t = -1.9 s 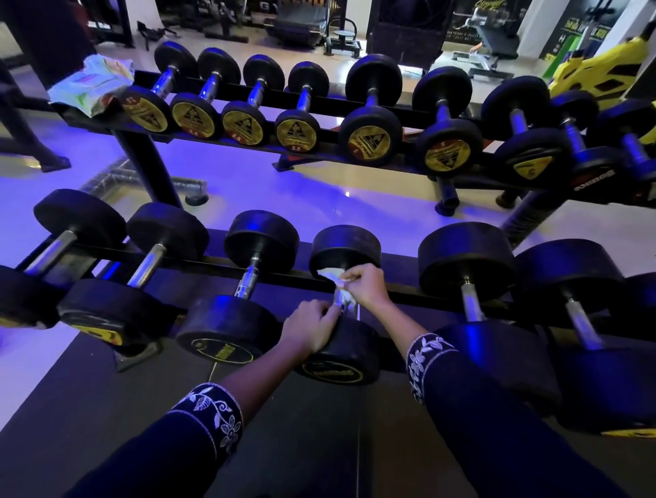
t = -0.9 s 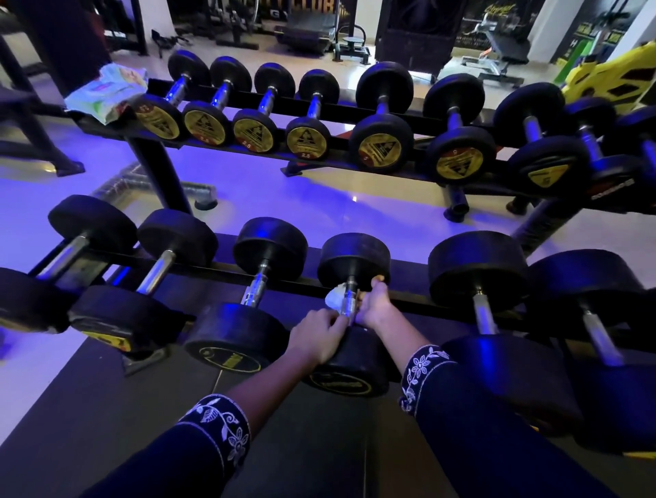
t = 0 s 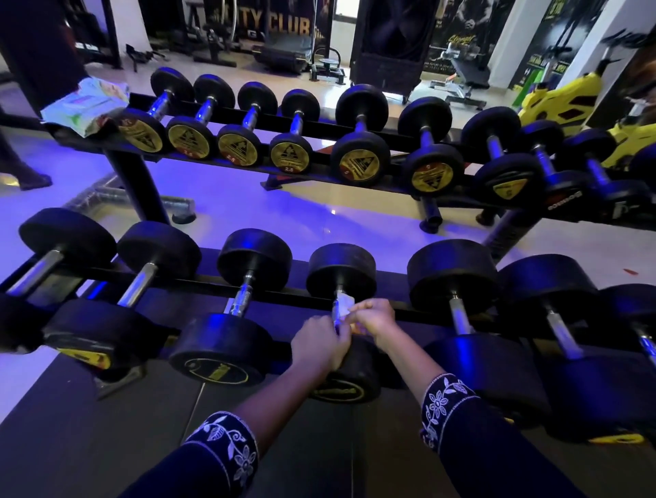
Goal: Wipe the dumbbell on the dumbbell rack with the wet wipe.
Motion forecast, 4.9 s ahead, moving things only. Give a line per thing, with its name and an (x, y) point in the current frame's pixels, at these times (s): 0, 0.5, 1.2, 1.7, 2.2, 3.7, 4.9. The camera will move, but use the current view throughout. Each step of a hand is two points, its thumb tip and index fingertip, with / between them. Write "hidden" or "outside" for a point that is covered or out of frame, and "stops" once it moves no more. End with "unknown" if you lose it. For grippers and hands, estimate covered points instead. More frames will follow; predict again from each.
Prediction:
white wet wipe: (343, 306) (357, 305) (355, 301) (356, 293) (364, 305) (357, 299) (477, 304)
black dumbbell with yellow ring logo: (339, 311) (363, 314) (361, 314) (360, 313) (359, 312) (358, 318) (358, 318)
left hand: (344, 319)/(332, 329) (385, 345)/(379, 339) (376, 338)/(368, 329) (376, 337)/(368, 335) (377, 337)/(371, 333) (374, 337)/(366, 336) (499, 328)/(484, 334)
right hand: (344, 327)/(349, 316) (355, 324)/(362, 313) (353, 303)/(357, 297) (361, 299)/(362, 296) (368, 311)/(361, 309) (364, 311)/(362, 313) (487, 324)/(482, 316)

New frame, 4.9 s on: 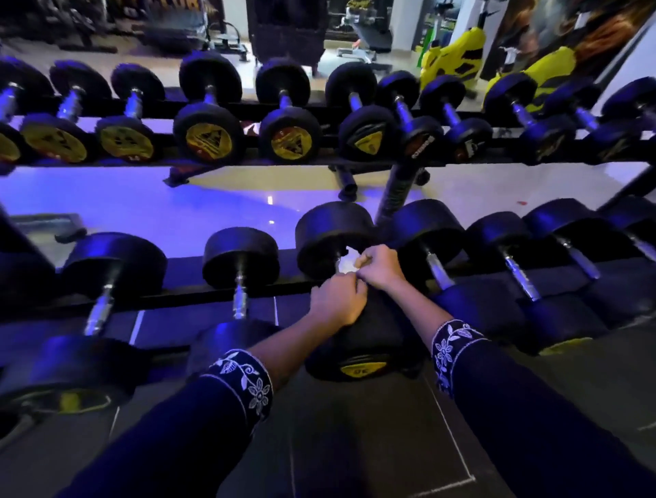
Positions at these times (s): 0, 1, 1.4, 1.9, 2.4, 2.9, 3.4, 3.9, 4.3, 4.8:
white wet wipe: (348, 262) (338, 268) (345, 268) (344, 281) (348, 277) (356, 283) (349, 273) (345, 270) (349, 267) (345, 275)
left hand: (361, 280)/(355, 288) (359, 278)/(355, 291) (350, 280)/(346, 301) (356, 277)/(354, 295) stops
right hand: (360, 278)/(355, 272) (353, 274)/(350, 276) (351, 266)/(347, 263) (353, 285)/(350, 284) (357, 285)/(350, 289) (358, 284)/(354, 281) (358, 270)/(355, 265) (352, 267)/(348, 261) (359, 268)/(354, 262) (348, 279)/(354, 283)

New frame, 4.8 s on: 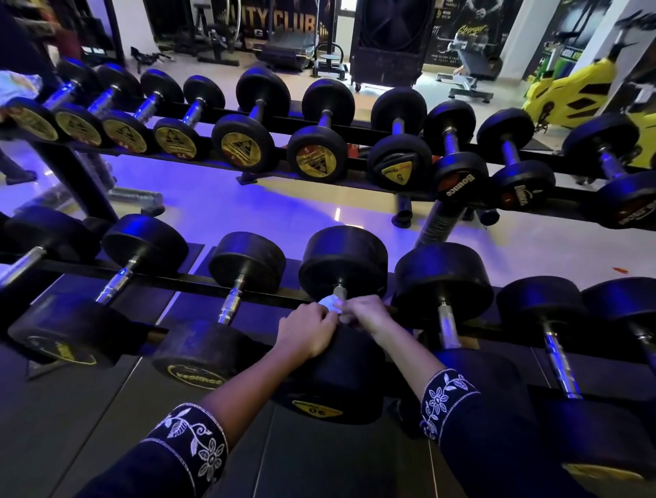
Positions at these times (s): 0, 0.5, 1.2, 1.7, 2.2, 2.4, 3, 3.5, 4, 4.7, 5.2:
white wet wipe: (332, 304) (361, 313) (349, 311) (348, 312) (347, 314) (347, 314) (345, 315) (364, 311) (355, 309) (349, 308) (368, 296)
left hand: (330, 311)/(324, 331) (330, 311)/(324, 332) (331, 311)/(326, 332) (332, 310)/(326, 330) (331, 310)/(322, 331) (332, 309)/(322, 331) (335, 318)/(325, 337) (352, 339)/(318, 334) (373, 335)/(347, 331) (375, 332)/(350, 325) (372, 330)/(347, 331)
right hand: (335, 309)/(338, 315) (376, 313)/(365, 309) (354, 313)/(352, 310) (350, 322)/(345, 329) (349, 332)/(347, 334) (352, 316)/(347, 315) (351, 327)/(349, 321) (358, 311)/(365, 312) (352, 316)/(356, 310) (350, 310)/(349, 308) (364, 302)/(363, 294)

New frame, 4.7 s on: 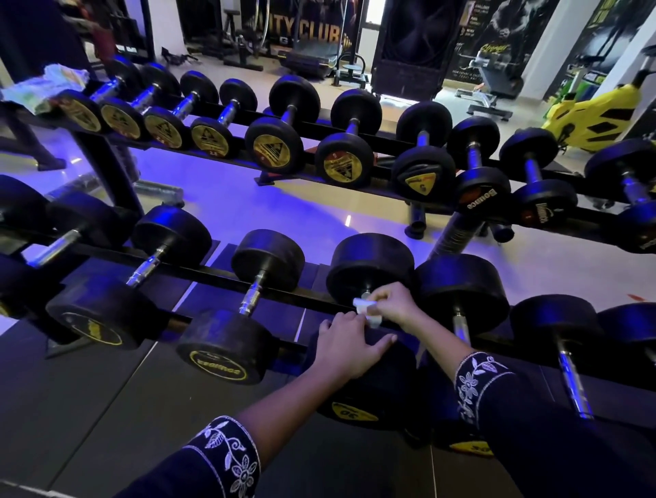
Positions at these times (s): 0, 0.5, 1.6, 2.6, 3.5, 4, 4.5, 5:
white wet wipe: (367, 310) (385, 300) (355, 310) (417, 310) (467, 339) (470, 339) (471, 330) (471, 347)
left hand: (393, 335)/(368, 327) (391, 332)/(364, 333) (369, 328)/(349, 329) (387, 328)/(366, 331) (496, 361)/(480, 364) (495, 364)/(476, 365) (506, 358)/(478, 364) (499, 355)/(476, 369)
right hand: (367, 313)/(367, 311) (381, 306)/(380, 299) (354, 316)/(356, 310) (415, 315)/(416, 303) (467, 343)/(471, 341) (472, 346)/(471, 338) (479, 337)/(471, 330) (473, 349)/(476, 352)

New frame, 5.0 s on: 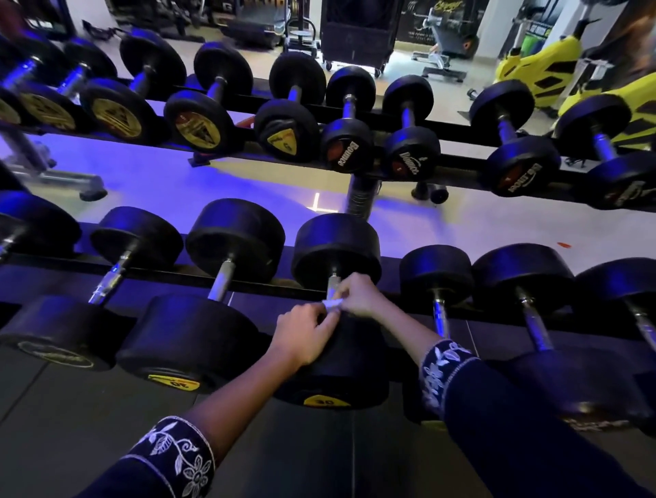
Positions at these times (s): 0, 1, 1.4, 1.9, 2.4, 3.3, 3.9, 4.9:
white wet wipe: (332, 305) (343, 312) (342, 310) (349, 284) (338, 293) (346, 312) (348, 303) (341, 292)
right hand: (333, 308)/(338, 309) (346, 317)/(337, 321) (339, 317)/(340, 319) (353, 289)/(346, 284) (341, 293)/(342, 296) (353, 321)/(350, 318) (352, 310)/(345, 310) (342, 289)/(339, 288)

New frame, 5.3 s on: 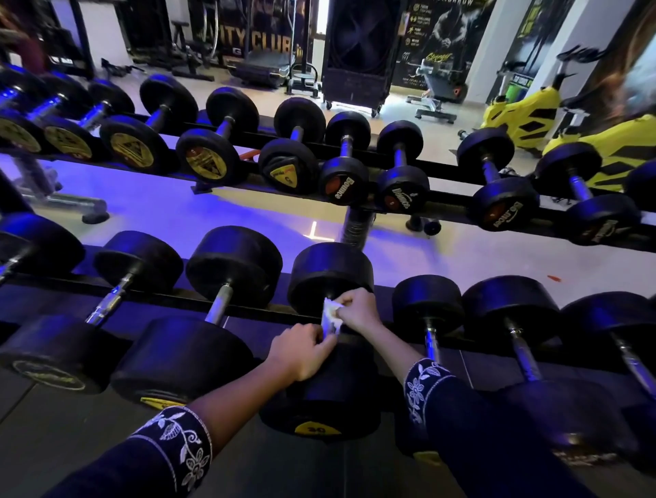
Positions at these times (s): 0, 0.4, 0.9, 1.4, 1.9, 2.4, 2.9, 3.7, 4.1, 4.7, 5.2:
white wet wipe: (332, 314) (325, 318) (330, 313) (337, 313) (337, 321) (336, 332) (337, 328) (338, 320) (334, 321) (341, 329) (340, 324)
left hand: (336, 332)/(320, 347) (336, 332)/(318, 349) (337, 332)/(319, 350) (335, 332)/(319, 347) (336, 332)/(321, 348) (338, 333)/(315, 350) (335, 334)/(315, 350) (336, 332)/(320, 347) (336, 332)/(318, 346) (336, 332)/(321, 347) (321, 332)/(304, 354)
right hand: (337, 313)/(334, 312) (332, 322)/(329, 322) (333, 314)/(332, 316) (335, 313)/(334, 313) (338, 323)/(338, 321) (336, 342)/(338, 341) (340, 343)/(331, 348) (338, 326)/(335, 322) (337, 326)/(333, 322) (344, 342)/(340, 339) (340, 319)/(339, 325)

